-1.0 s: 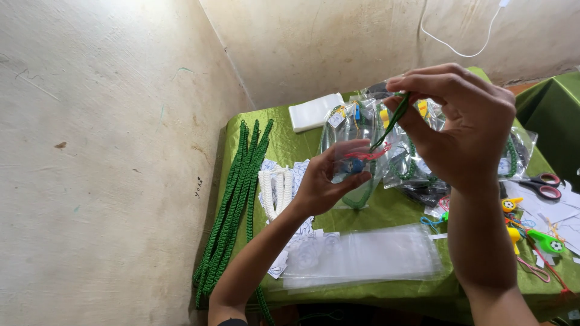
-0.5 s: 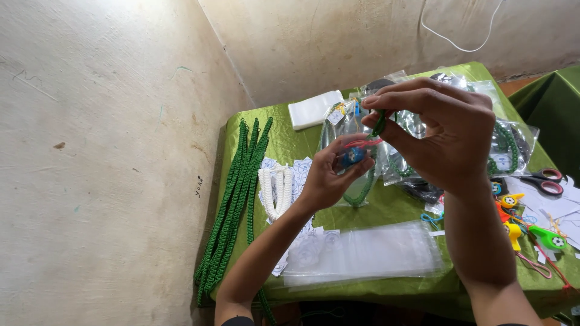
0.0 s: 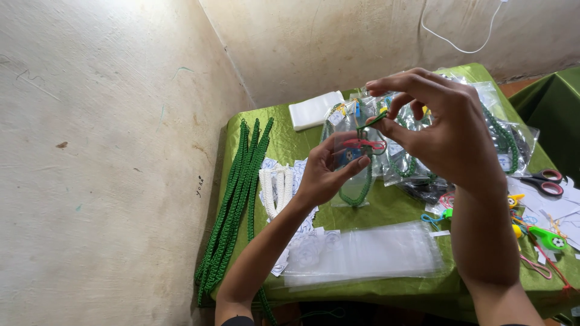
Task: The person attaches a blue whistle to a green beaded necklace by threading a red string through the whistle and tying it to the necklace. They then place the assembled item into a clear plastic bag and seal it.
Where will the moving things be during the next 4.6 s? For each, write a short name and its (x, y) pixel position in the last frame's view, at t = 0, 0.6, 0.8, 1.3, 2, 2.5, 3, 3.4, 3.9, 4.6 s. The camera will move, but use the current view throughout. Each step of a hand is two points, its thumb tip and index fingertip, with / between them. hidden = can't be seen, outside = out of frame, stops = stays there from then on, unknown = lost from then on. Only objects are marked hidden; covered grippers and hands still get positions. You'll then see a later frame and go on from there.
clear plastic bag: (353, 165) (350, 158) (358, 144) (350, 144) (341, 152) (350, 146) (359, 157) (345, 153) (322, 135) (290, 118)
green braided necklace cord: (360, 168) (352, 164) (361, 153) (355, 155) (345, 164) (356, 161) (363, 173) (349, 168) (329, 154) (304, 140)
blue whistle with red string: (350, 157) (344, 154) (344, 138) (333, 139) (326, 151) (337, 146) (346, 160) (333, 151) (310, 135) (278, 118)
left hand: (366, 162)/(363, 139) (350, 151)/(356, 139) (356, 162)/(356, 131) (360, 166)/(356, 137) (353, 161)/(354, 142) (360, 170)/(363, 164) (367, 178)/(372, 172) (350, 167)/(358, 166) (331, 149)/(336, 142) (301, 130)/(307, 122)
right hand: (369, 122)/(370, 95) (374, 134)/(379, 131) (368, 107)/(370, 107) (357, 109)/(357, 107) (355, 129)/(351, 114) (367, 107)/(365, 107) (450, 146)/(447, 125) (445, 195)/(441, 186) (363, 216)/(368, 207) (332, 197)/(327, 196)

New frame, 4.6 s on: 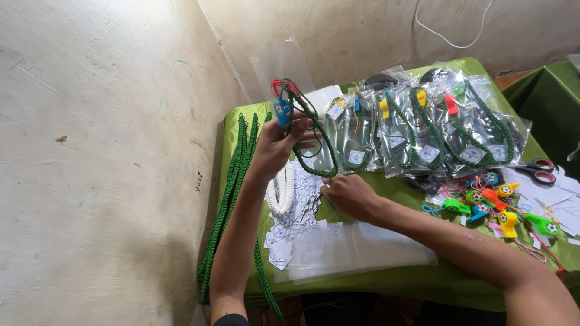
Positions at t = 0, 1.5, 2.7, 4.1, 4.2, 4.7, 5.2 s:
clear plastic bag: (295, 110) (357, 141) (356, 148) (342, 151) (340, 149) (340, 151) (341, 156)
green braided necklace cord: (309, 133) (360, 161) (357, 166) (345, 166) stops
blue whistle with red string: (283, 111) (345, 142) (345, 141) (330, 144) stops
small white paper label: (324, 187) (376, 75) (361, 138) (350, 146) stops
left hand: (306, 123)/(311, 115) (359, 159)/(364, 151) (356, 148)/(355, 130) (319, 132)/(312, 113) (318, 131)/(307, 112) (320, 132)/(322, 118) (334, 138)/(323, 125)
right hand: (333, 190)/(328, 189) (383, 72)/(383, 66) (374, 116)/(340, 87) (362, 126)/(358, 117) (365, 127)/(357, 115) (365, 125)/(358, 115) (357, 124)/(355, 121)

